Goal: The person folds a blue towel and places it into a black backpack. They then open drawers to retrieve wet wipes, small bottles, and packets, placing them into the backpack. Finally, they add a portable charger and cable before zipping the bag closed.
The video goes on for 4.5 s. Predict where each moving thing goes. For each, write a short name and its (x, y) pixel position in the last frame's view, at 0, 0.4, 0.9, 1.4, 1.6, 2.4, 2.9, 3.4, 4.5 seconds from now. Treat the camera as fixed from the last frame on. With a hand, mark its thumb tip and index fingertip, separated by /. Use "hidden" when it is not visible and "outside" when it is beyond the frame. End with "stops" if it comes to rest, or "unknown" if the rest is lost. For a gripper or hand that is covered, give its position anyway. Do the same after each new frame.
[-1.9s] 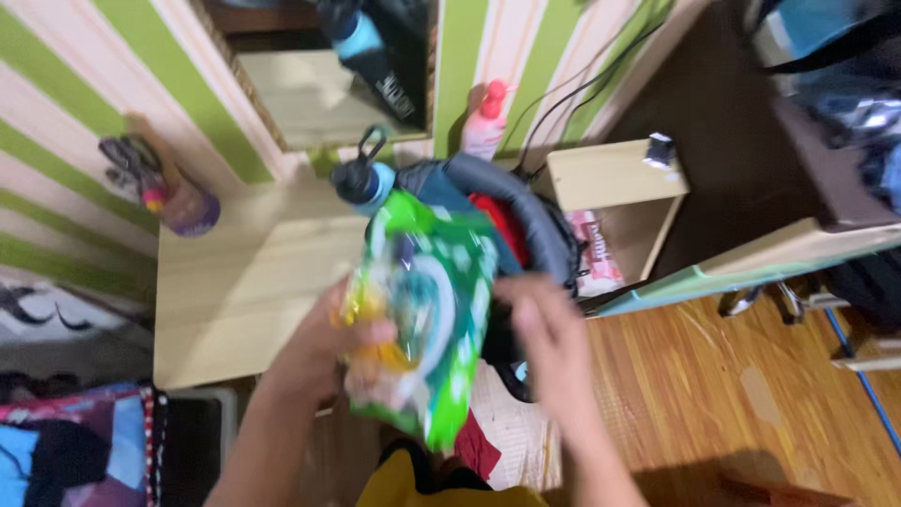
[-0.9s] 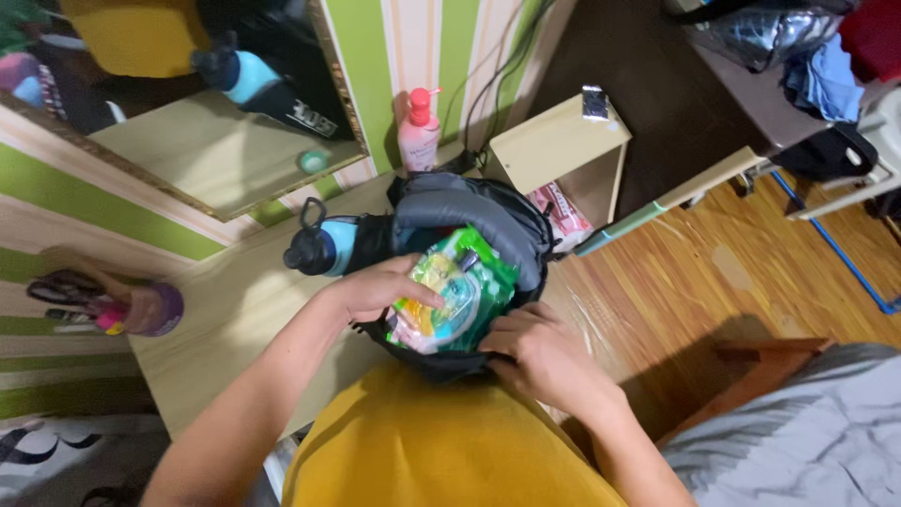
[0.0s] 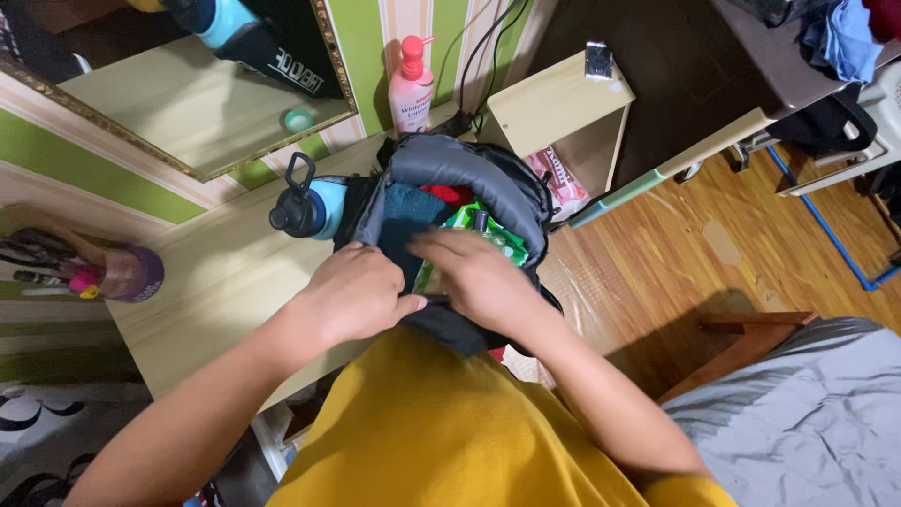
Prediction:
green wet wipes pack bundled with toiletries: (481, 242) (491, 240) (474, 241) (474, 241) (474, 241) (491, 219) (493, 258) (437, 333) hidden
black backpack with gray lining: (448, 242) (441, 249) (434, 250) (448, 245) (442, 241) (462, 237) (475, 239) (481, 136) (481, 136)
left hand: (422, 306)/(384, 301) (373, 251)/(378, 246) (366, 219)/(332, 191) (399, 211)/(403, 189) (391, 201)/(392, 196) (541, 271)/(530, 232) (458, 289)/(468, 257) (293, 433)/(296, 413) (357, 394)/(352, 388)
right hand: (442, 286)/(418, 251) (441, 292)/(425, 279) (382, 272)/(362, 244) (431, 235)/(425, 208) (415, 225)/(405, 195) (542, 176)/(549, 163) (534, 171)/(547, 145) (380, 396)/(373, 376) (377, 358)/(371, 362)

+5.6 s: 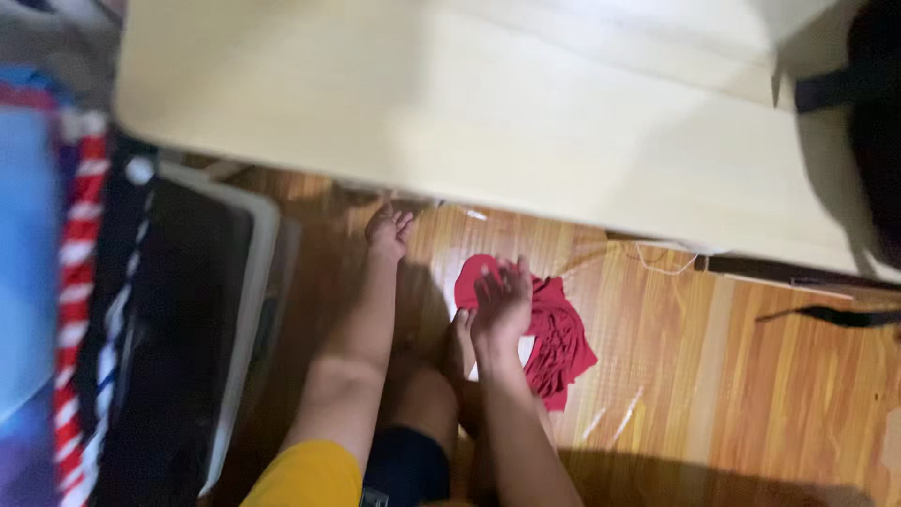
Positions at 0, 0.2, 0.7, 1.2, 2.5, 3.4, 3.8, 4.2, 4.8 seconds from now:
light wooden drawer with a tray of tools: hidden hidden (382, 226) (380, 239) (379, 240) (388, 194) hidden hidden hidden
light wooden drawer with small bottles and jars: hidden hidden hidden hidden hidden hidden (350, 170) (359, 216) (372, 219)
left hand: (391, 212)/(390, 202) (384, 191)/(390, 190) (382, 249)/(389, 251) (372, 276)/(379, 275) (363, 280)/(374, 277) (388, 205)/(395, 200) (342, 164)/(350, 163) (357, 281)/(362, 283) (349, 300)/(366, 292)
right hand: (517, 268)/(518, 254) (531, 259)/(528, 242) (519, 241)/(514, 230) (522, 242)/(517, 230) (518, 230)/(512, 221) (514, 230)/(498, 214) (512, 292)/(499, 276) (524, 317)/(511, 286) (485, 266)/(478, 244)

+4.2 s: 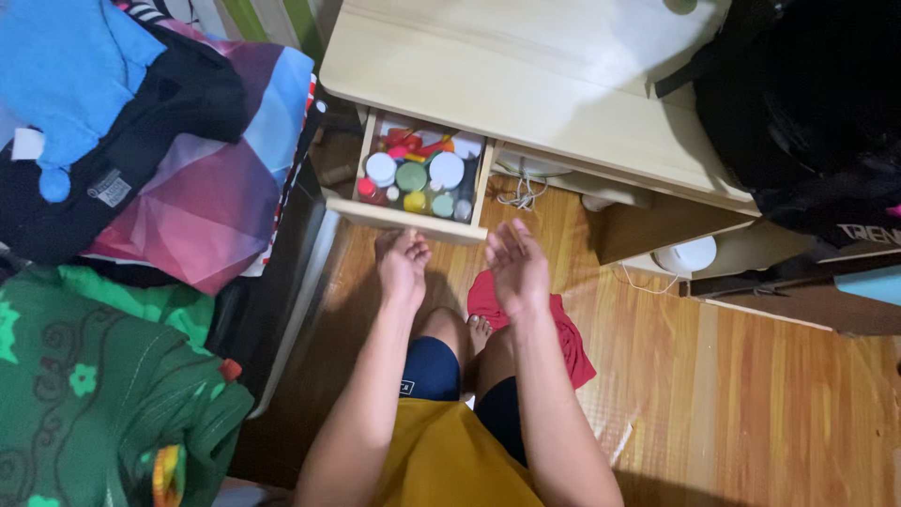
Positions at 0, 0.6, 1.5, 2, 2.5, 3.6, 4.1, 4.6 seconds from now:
light wooden drawer with small bottles and jars: (414, 180) (415, 198) (388, 177) (396, 148) stops
small red-capped bottle with red label: (366, 189) (366, 189) (366, 189) (366, 189) hidden (547, 249) (548, 236) (556, 237)
left hand: (407, 230)/(410, 231) (393, 261)/(404, 258) (370, 257)/(368, 254) (354, 183)/(338, 149) (338, 172)/(339, 169) (458, 164)/(445, 151) (457, 188)/(461, 177) (437, 152)/(432, 120)
right hand: (521, 233)/(512, 220) (494, 215)/(489, 205) (456, 247)/(453, 243) (466, 259)/(459, 258) (479, 257)/(477, 255) (509, 246)/(519, 263) (508, 234)/(515, 246) (515, 239)/(521, 247)

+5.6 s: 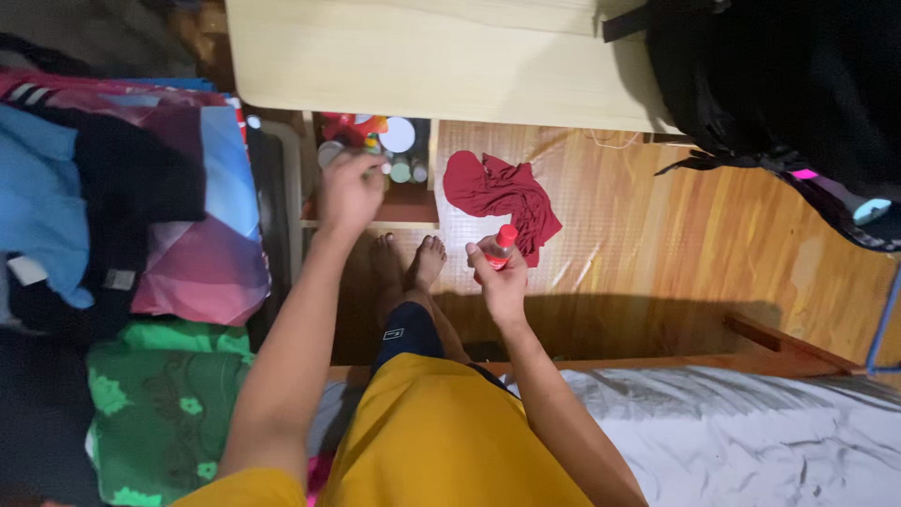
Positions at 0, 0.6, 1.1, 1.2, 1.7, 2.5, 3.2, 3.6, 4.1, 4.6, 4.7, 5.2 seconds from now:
black backpack with gray lining: (781, 92) (781, 92) (781, 92) (781, 92) (781, 92) (781, 92) (781, 92) (781, 92) (781, 92) (781, 92) (779, 129) (796, 139)
small red-capped bottle with red label: (500, 248) (489, 249) (490, 252) (490, 251) (486, 253) (517, 271) (853, 293) outside outside outside outside outside
small yellow bottle: (380, 198) (380, 198) (380, 198) (380, 198) (374, 192) (361, 255) (853, 264) outside outside outside stops
left hand: (377, 165)/(377, 159) (384, 199)/(370, 191) (353, 195)/(335, 188) (348, 197)/(334, 190) (388, 198)/(358, 201) (356, 249)/(349, 231) (827, 246)/(833, 136) outside outside outside outside outside
right hand: (471, 249)/(477, 255) (464, 240)/(468, 230) (467, 243)/(471, 233) (468, 245)/(469, 234) (465, 245)/(462, 237) (502, 259)/(494, 243) (754, 288)/(781, 217) outside outside outside outside outside

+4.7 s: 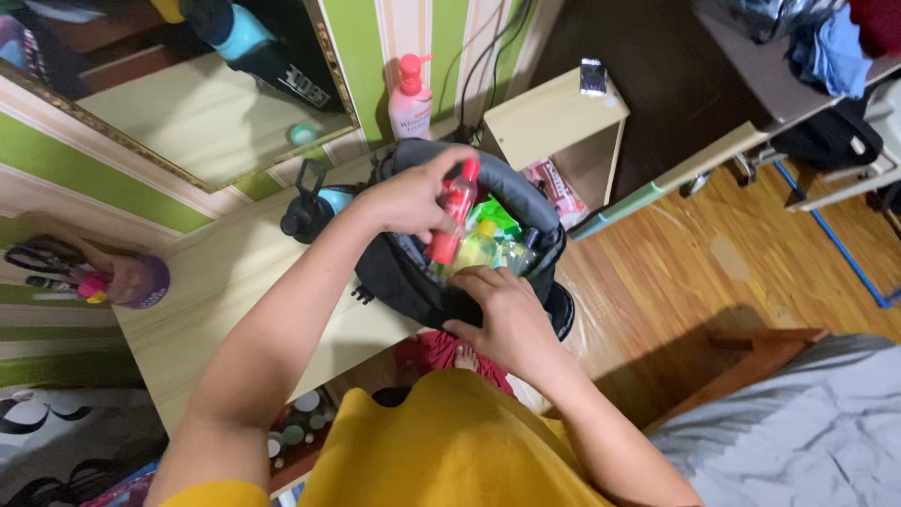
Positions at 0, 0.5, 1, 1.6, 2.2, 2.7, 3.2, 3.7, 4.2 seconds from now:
black backpack with gray lining: (458, 242) (468, 242) (469, 240) (477, 229) (473, 198) stops
light wooden drawer with small bottles and jars: (300, 434) (300, 434) (300, 434) (300, 434) (300, 434) (296, 431) (276, 405) hidden hidden
small red-capped bottle with red label: (453, 215) (448, 254) (446, 230) stops
left hand: (455, 235)/(470, 156) (466, 221)/(462, 212) (461, 226)/(455, 204) (371, 258)/(377, 233) (231, 468)/(243, 468) (298, 458)/(304, 453) (281, 428)/(271, 410) (298, 396)/(297, 378) (548, 362)/(543, 333)
right hand: (454, 322)/(456, 283) (446, 339)/(440, 304) (446, 303)/(465, 284) (422, 313)/(441, 248) (319, 395)/(322, 402) (341, 425)/(338, 425) (333, 383)/(330, 375) (372, 365)/(362, 363) (581, 341)/(585, 323)

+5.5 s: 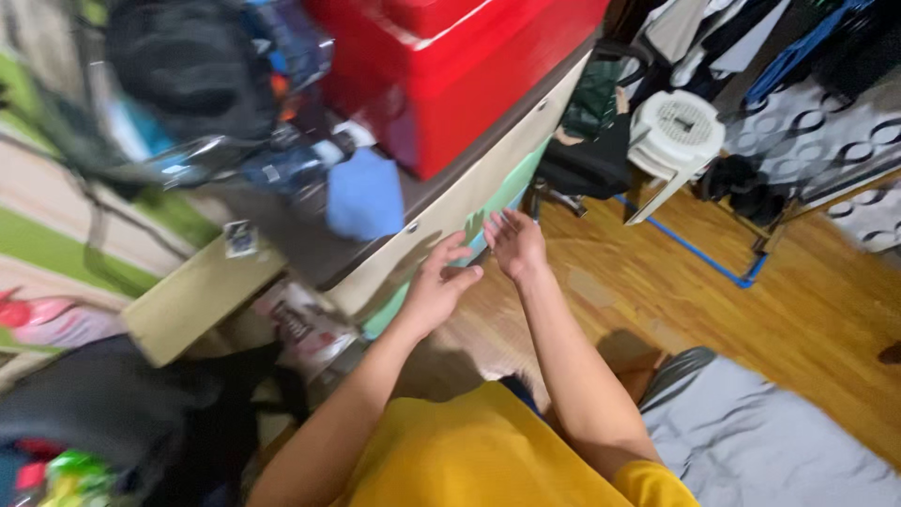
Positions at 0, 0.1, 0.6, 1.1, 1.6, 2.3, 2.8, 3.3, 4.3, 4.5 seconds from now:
brown plastic drawer with cream front: (532, 134) (532, 134) (515, 125) (578, 121) (650, 102) (648, 112) (630, 124) (623, 132) (630, 121) (635, 121)
white charging cable: hidden hidden hidden hidden (604, 159) (604, 159) (604, 159) (601, 180) (600, 165) hidden
left hand: (478, 276)/(463, 237) (492, 260)/(473, 220) (532, 164)/(501, 131) (574, 151)/(555, 130) (630, 215)/(619, 191) (642, 222)/(630, 198) (649, 242)/(627, 215) (603, 202)/(589, 160) (599, 172)/(596, 146) (622, 164)/(628, 154)
right hand: (514, 216)/(501, 214) (524, 198)/(511, 198) (522, 140)/(501, 159) (565, 166)/(534, 179) (630, 167)/(613, 175) (660, 172)/(640, 171) (661, 194)/(645, 196) (671, 189)/(639, 191) (680, 187)/(648, 189) (681, 190)/(656, 191)

